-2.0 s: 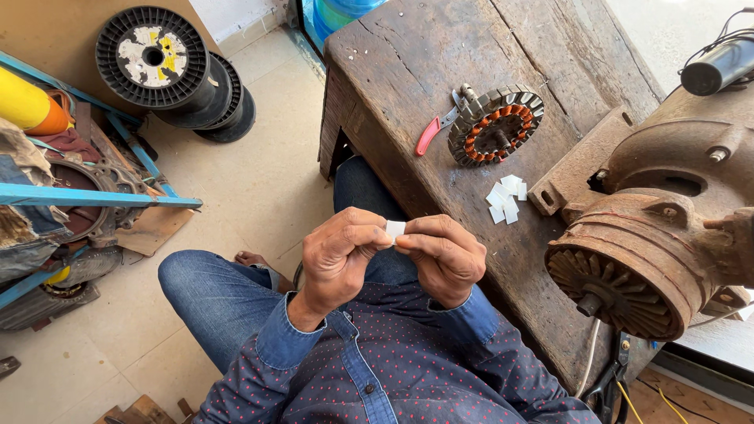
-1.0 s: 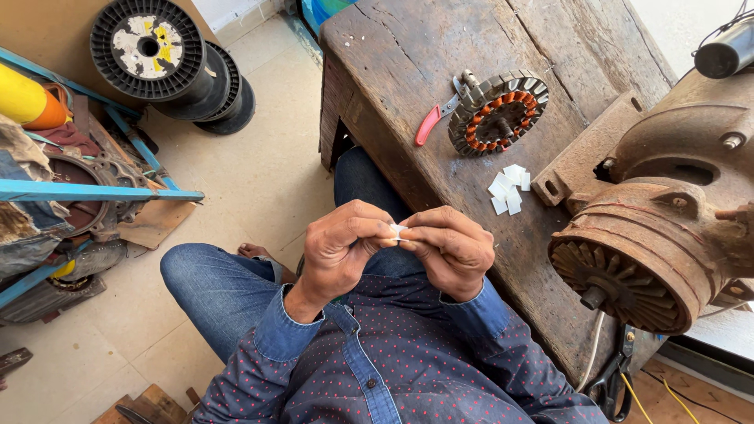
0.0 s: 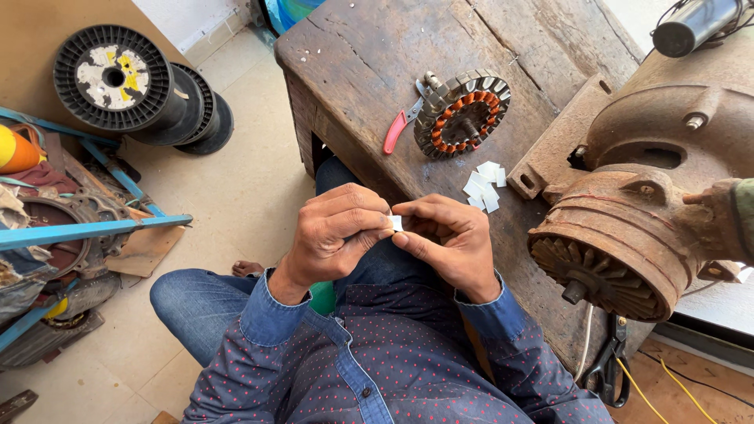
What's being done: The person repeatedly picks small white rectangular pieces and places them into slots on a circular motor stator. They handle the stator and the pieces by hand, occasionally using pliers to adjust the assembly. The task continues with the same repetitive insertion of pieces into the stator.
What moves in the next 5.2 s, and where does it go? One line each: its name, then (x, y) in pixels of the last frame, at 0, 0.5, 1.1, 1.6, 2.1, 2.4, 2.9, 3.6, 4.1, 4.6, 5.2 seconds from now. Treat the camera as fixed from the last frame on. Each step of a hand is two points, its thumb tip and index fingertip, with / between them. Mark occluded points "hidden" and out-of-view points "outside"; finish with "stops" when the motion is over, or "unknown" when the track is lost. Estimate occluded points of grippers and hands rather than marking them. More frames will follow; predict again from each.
circular motor stator with shaft: (462, 115) (462, 115) (467, 117) (470, 122) (466, 129) (466, 131) (469, 137) (467, 142) (468, 154) (463, 164) (454, 177)
small white insulation piece: (396, 224) (438, 167) (463, 129) (466, 130) hidden hidden hidden hidden hidden hidden hidden
left hand: (392, 229)/(387, 222) (413, 128)/(411, 100) (440, 134)/(444, 105) (446, 142)/(452, 114) (442, 146)/(451, 119) (443, 148)/(454, 120) (445, 153)/(461, 123) (444, 160)/(462, 126) (458, 166)/(458, 141) (452, 176)/(456, 149) (439, 199)/(444, 168)
right hand: (398, 239)/(396, 210) (439, 178)/(448, 163) (461, 129)/(477, 124) (462, 132)/(476, 130) (456, 144)/(470, 133) (456, 147)/(471, 136) (455, 155)/(494, 130) (467, 155)/(492, 123) (469, 163)/(494, 137) (466, 172)/(494, 151) (446, 205)/(470, 191)

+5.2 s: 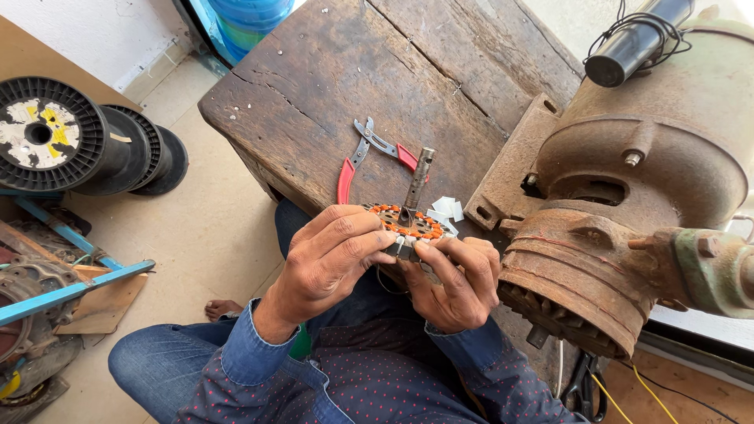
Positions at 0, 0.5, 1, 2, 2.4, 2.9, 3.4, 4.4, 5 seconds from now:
circular motor stator with shaft: (405, 228) (406, 226) (405, 228) (404, 230) (405, 215) (406, 187) (397, 175) (391, 172) (391, 172)
left hand: (391, 256)/(389, 231) (403, 255)/(401, 226) (388, 254)/(387, 224) (385, 262)/(382, 242) (391, 231)/(384, 207) (394, 185)/(380, 172) (382, 157)/(367, 146) (376, 169)/(342, 146) (318, 260)/(300, 246)
right hand: (402, 255)/(421, 245) (409, 249)/(422, 232) (409, 250)/(423, 232) (402, 265)/(419, 252) (413, 241)/(442, 217) (420, 243)/(426, 227) (423, 230)/(444, 198) (423, 245)/(445, 212) (425, 236)/(439, 224)

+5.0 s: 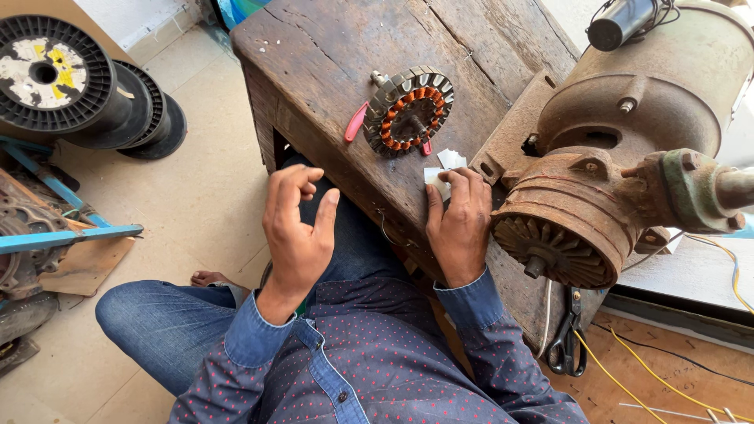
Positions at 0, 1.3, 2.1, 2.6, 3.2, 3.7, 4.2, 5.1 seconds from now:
small white insulation piece: (434, 177) (326, 231) (324, 239) (322, 249) (323, 264) (326, 258) (334, 243) (376, 172)
left hand: (334, 190)/(319, 173) (319, 243)/(313, 234) (322, 260)/(317, 252) (320, 262)/(313, 256) (320, 270)/(313, 265) (324, 266)/(319, 259) (325, 247)/(322, 243) (345, 168)/(338, 148)
right hand: (431, 187)/(445, 176) (342, 243)/(345, 226) (333, 256)/(334, 242) (326, 259)/(331, 246) (331, 270)/(329, 257) (334, 266)/(335, 254) (339, 258)/(334, 231) (379, 185)/(384, 164)

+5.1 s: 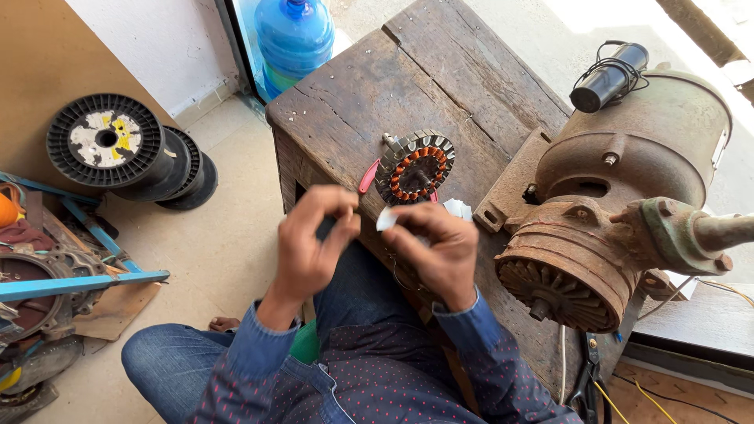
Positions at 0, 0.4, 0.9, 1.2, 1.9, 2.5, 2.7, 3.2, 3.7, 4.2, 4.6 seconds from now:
circular motor stator with shaft: (415, 168) (414, 166) (417, 168) (417, 169) (419, 171) (420, 175) (419, 175) (420, 182) (433, 191) (428, 197) (427, 200)
small white insulation piece: (386, 219) (418, 166) (416, 169) (416, 171) hidden hidden hidden hidden hidden hidden hidden
left hand: (358, 216)/(353, 199) (387, 164)/(387, 146) (394, 173)/(396, 157) (395, 174)/(397, 157) (398, 179)/(400, 162) (401, 192)/(405, 163) (403, 193)/(403, 165) (405, 195)/(409, 169) (414, 200)/(429, 171) (418, 201)/(419, 180) (418, 203)/(419, 182)
right hand: (389, 231)/(393, 212) (418, 170)/(428, 163) (411, 171)/(423, 164) (412, 173)/(424, 171) (408, 179)/(416, 170) (413, 185)/(425, 175) (421, 188)/(426, 174) (416, 194)/(435, 161) (426, 204)/(449, 177) (425, 210)/(448, 184) (427, 209)/(445, 189)

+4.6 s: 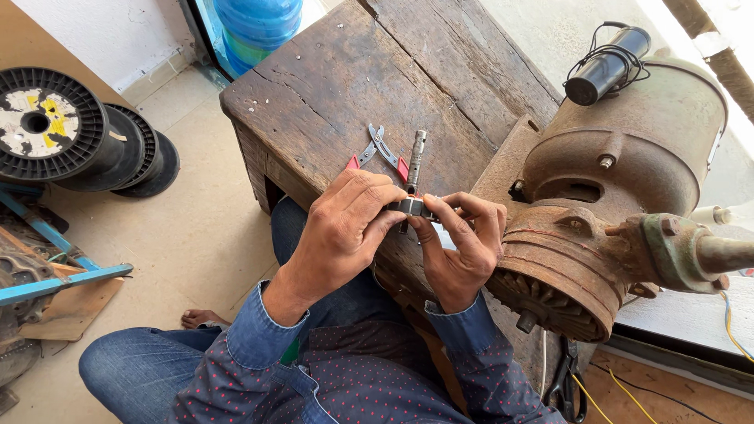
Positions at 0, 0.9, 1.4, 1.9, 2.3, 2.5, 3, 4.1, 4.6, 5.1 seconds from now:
circular motor stator with shaft: (410, 207) (411, 209) (405, 221) (407, 227) (407, 225) (406, 219) (408, 214) (411, 192) (405, 208) (406, 222)
left hand: (400, 213)/(401, 191) (409, 226)/(409, 197) (392, 246)/(388, 222) (394, 254)/(391, 231) (395, 251)/(393, 229) (393, 240)/(390, 217) (394, 225)/(398, 189) (405, 205)/(418, 177) (401, 226)/(399, 198) (393, 260)/(407, 235)
right hand: (410, 216)/(429, 195) (416, 216)/(425, 195) (406, 246)/(424, 233) (407, 256)/(424, 245) (407, 253)/(425, 241) (408, 245)/(428, 231) (417, 225)/(432, 203) (417, 200)/(430, 174) (411, 218)/(429, 191) (409, 249)/(427, 233)

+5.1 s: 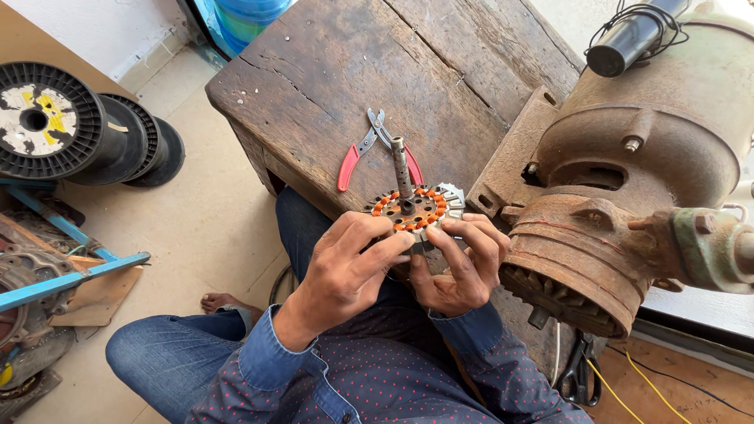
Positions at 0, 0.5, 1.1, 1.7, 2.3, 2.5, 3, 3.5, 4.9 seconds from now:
circular motor stator with shaft: (410, 216) (410, 213) (407, 163) (400, 157) stops
small white insulation piece: hidden hidden hidden hidden hidden (424, 214) (333, 256) (278, 299) (291, 336)
left hand: (397, 257)/(409, 234) (399, 243)/(405, 214) (393, 157)/(383, 137) (386, 151)/(371, 115) (329, 237)/(312, 212) (321, 247)/(304, 224) (299, 314)/(286, 312) (273, 315)/(261, 316) (292, 348)/(280, 353)
right hand: (414, 243)/(432, 228) (411, 239)/(435, 216) (428, 230)/(436, 200) (424, 228)/(429, 206) (428, 220)/(427, 208) (431, 212)/(432, 203) (342, 252)/(333, 230) (296, 289)/(290, 277) (304, 334)/(300, 329)

